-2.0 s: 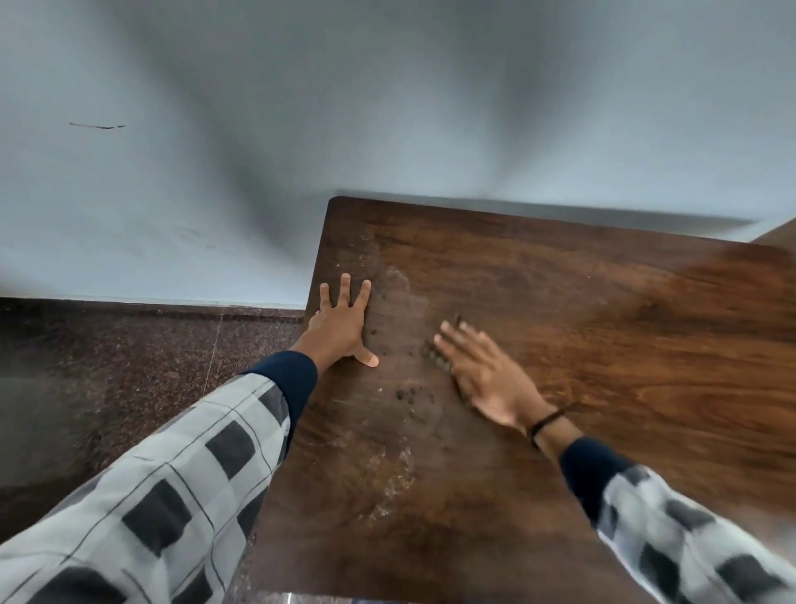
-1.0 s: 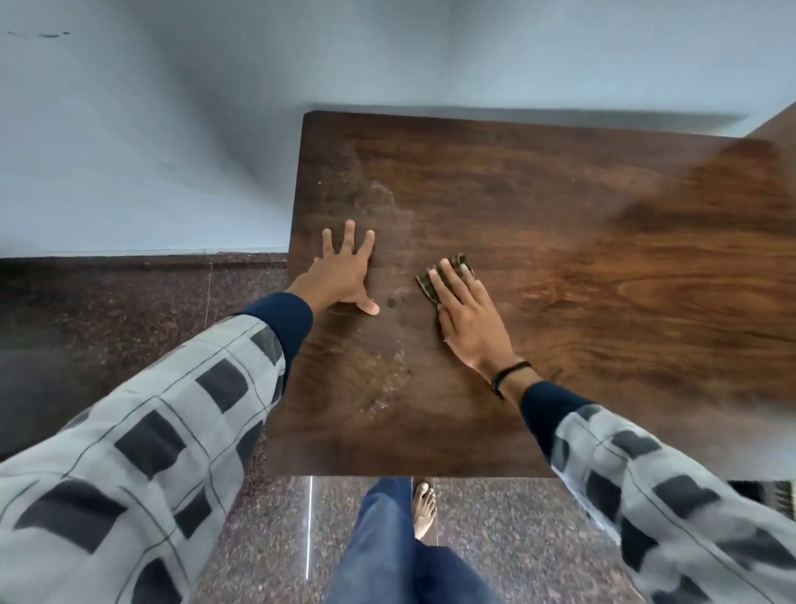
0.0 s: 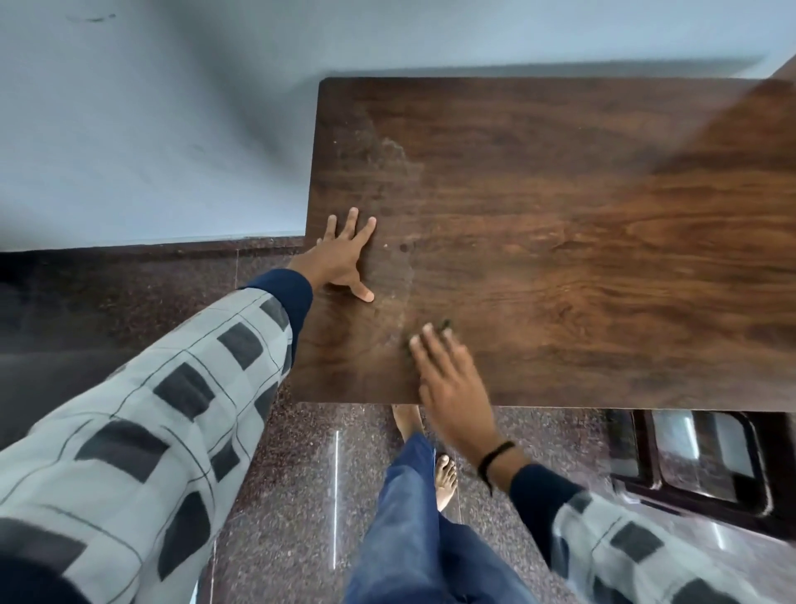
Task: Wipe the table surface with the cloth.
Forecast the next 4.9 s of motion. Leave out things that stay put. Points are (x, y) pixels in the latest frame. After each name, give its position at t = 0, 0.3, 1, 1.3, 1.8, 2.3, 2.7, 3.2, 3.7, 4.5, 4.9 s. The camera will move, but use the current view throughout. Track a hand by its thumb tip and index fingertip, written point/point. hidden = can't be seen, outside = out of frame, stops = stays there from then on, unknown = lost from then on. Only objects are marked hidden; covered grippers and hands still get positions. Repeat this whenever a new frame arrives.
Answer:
dark green checkered folded cloth: (432, 345) (420, 302) (353, 380) (464, 368) (566, 372) (399, 368) (640, 371) (406, 367) (371, 352) (398, 313) (400, 278)
left hand: (370, 304)/(371, 220) (366, 303)/(370, 220) (349, 307)/(367, 223) (349, 307)/(368, 223) (348, 306)/(367, 222) (347, 306)/(366, 221) (349, 306)/(367, 221) (348, 306)/(367, 220) (332, 306)/(363, 220) (338, 303)/(343, 211) (337, 306)/(343, 213)
right hand: (425, 380)/(416, 339) (435, 324)/(407, 295) (354, 414)/(341, 378) (458, 396)/(457, 359) (560, 394)/(561, 360) (377, 397)/(390, 360) (630, 389)/(632, 363) (398, 401)/(396, 363) (382, 373)/(358, 346) (416, 331)/(384, 311) (407, 302)/(387, 273)

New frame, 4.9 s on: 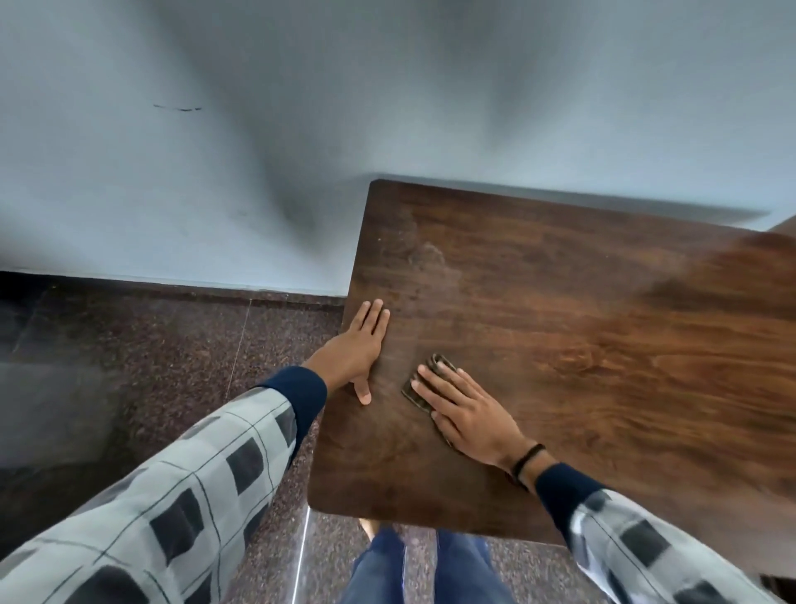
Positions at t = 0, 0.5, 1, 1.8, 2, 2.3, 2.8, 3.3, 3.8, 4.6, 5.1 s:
dark green checkered folded cloth: (432, 385) (444, 351) (455, 287) (429, 274) (432, 230) (421, 354) (402, 423) (388, 459) (369, 484) (382, 429) (401, 344)
left hand: (363, 403)/(381, 308) (378, 390)/(382, 296) (375, 386)/(381, 293) (375, 384)/(381, 290) (376, 386)/(379, 290) (363, 379)/(380, 289) (357, 377)/(374, 299) (362, 372)/(365, 311) (350, 391)/(362, 314) (346, 408)/(357, 322) (346, 407)/(355, 320)
right hand: (436, 410)/(419, 378) (437, 375)/(434, 340) (440, 303)/(447, 274) (422, 290)/(422, 262) (422, 242)/(427, 218) (412, 378)/(413, 343) (408, 453)/(389, 418) (400, 488)/(374, 457) (378, 515)/(351, 482) (372, 462)/(365, 422) (389, 360)/(393, 327)

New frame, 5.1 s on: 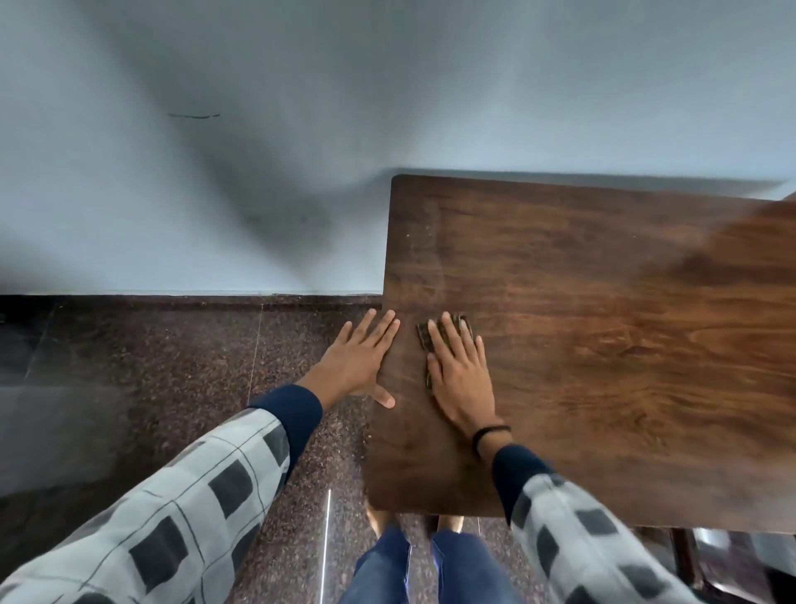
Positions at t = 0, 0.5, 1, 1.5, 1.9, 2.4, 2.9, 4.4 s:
dark green checkered folded cloth: (444, 340) (444, 298) (456, 271) (461, 245) (439, 230) (437, 213) (432, 183) (435, 215)
left hand: (395, 407)/(394, 320) (394, 406)/(391, 316) (406, 348)/(392, 267) (398, 343)/(392, 261) (398, 342)/(392, 261) (398, 341)/(390, 260) (398, 341)/(391, 259) (507, 333)/(514, 313)
right hand: (434, 357)/(434, 323) (439, 311)/(440, 283) (448, 286)/(451, 258) (451, 256)/(455, 231) (434, 244)/(431, 218) (433, 224)/(430, 199) (425, 196)/(423, 173) (427, 226)/(424, 198)

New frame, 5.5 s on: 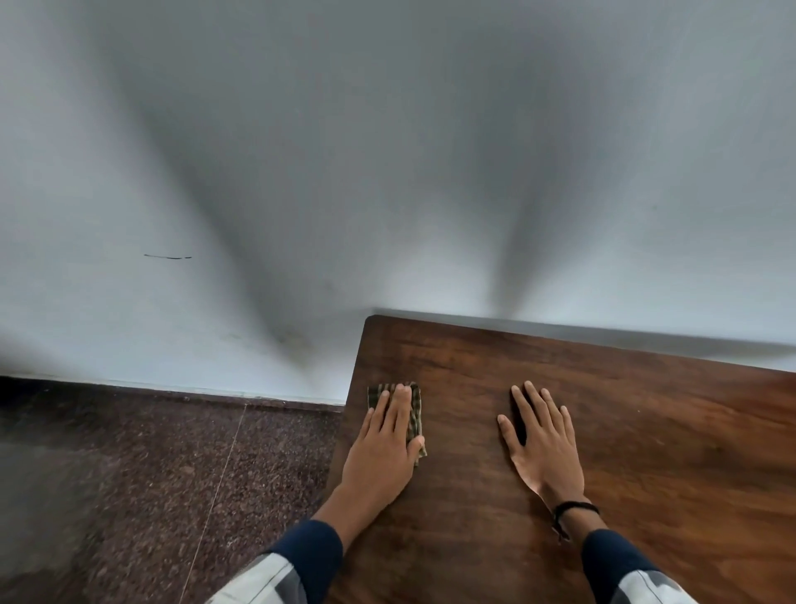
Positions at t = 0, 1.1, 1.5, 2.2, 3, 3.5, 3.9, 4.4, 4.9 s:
dark green checkered folded cloth: (398, 411) (390, 351) (388, 346) (385, 332) (378, 388) (383, 387) (378, 393) (365, 422) (372, 391)
left hand: (420, 434)/(402, 386) (402, 369)/(388, 334) (402, 357)/(385, 325) (398, 345)/(384, 316) (391, 405)/(377, 367) (396, 405)/(380, 367) (394, 413)/(376, 376) (384, 446)/(364, 403) (390, 407)/(366, 372)
right hand: (506, 421)/(518, 390) (486, 448)/(507, 385) stops

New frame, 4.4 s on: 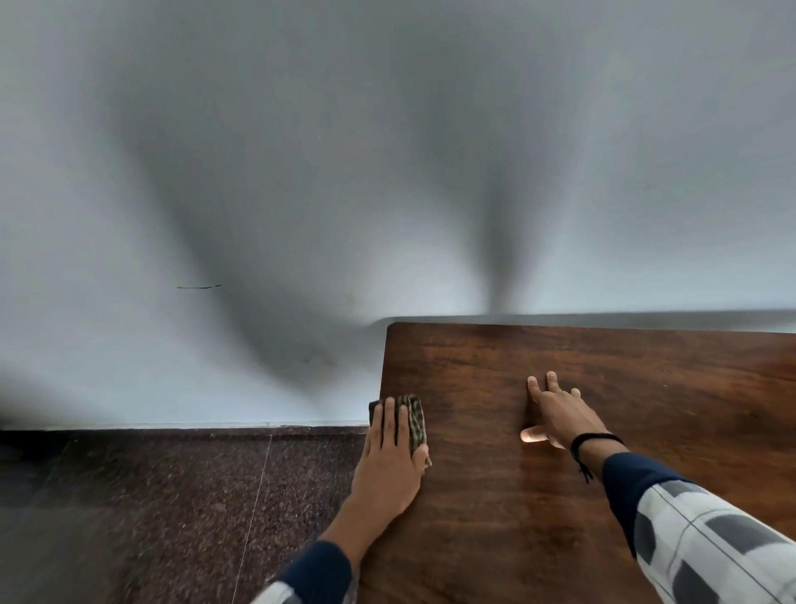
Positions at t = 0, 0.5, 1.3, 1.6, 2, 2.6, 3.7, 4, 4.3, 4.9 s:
dark green checkered folded cloth: (400, 422) (403, 394) (395, 461) (398, 462) (398, 507) (394, 469) (385, 578) outside outside outside
left hand: (422, 442)/(397, 405) (422, 407)/(395, 376) (419, 477)/(387, 437) (422, 479)/(392, 439) (426, 527)/(392, 478) (422, 487)/(390, 448) (415, 601)/(376, 547) outside outside outside
right hand: (526, 436)/(534, 375) (522, 433)/(533, 374) (514, 459)/(511, 400) (496, 516)/(479, 431) (497, 512)/(478, 430) (498, 516)/(481, 434) outside/(486, 496) outside/(486, 501) outside/(484, 501) outside/(484, 501)

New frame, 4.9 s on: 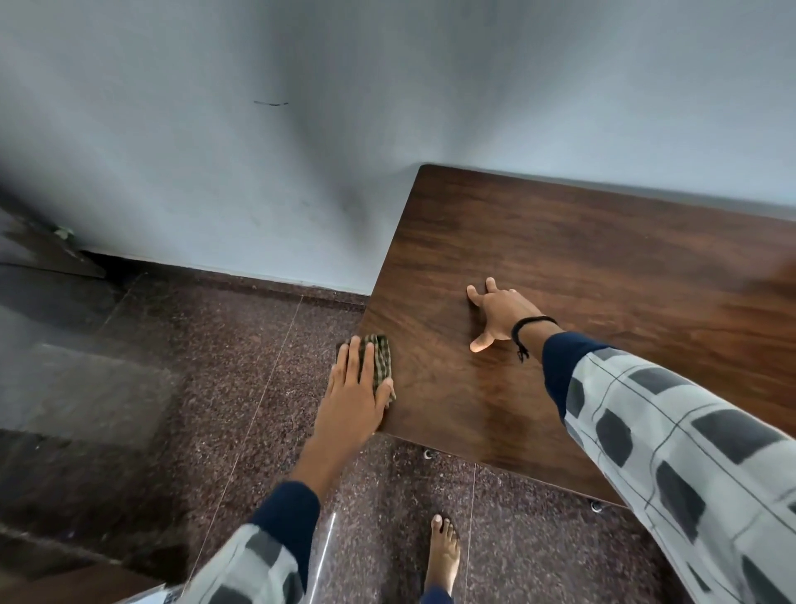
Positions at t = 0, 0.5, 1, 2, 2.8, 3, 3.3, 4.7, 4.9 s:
dark green checkered folded cloth: (368, 362) (358, 394) (422, 410) (364, 385) (403, 317) (426, 297) (432, 344) (450, 419) (478, 427)
left hand: (388, 378)/(363, 343) (377, 418)/(355, 383) (448, 443)/(427, 405) (382, 406)/(360, 364) (419, 326)/(401, 296) (439, 308)/(425, 278) (435, 364)/(437, 325) (476, 457)/(454, 420) (501, 467)/(481, 427)
right hand: (472, 353)/(470, 284) (474, 351)/(488, 307) (491, 396)/(499, 337) (506, 395)/(497, 334) (504, 391)/(495, 331) (506, 392)/(496, 331) (506, 392)/(497, 331) (545, 405)/(540, 333) (547, 403)/(545, 333)

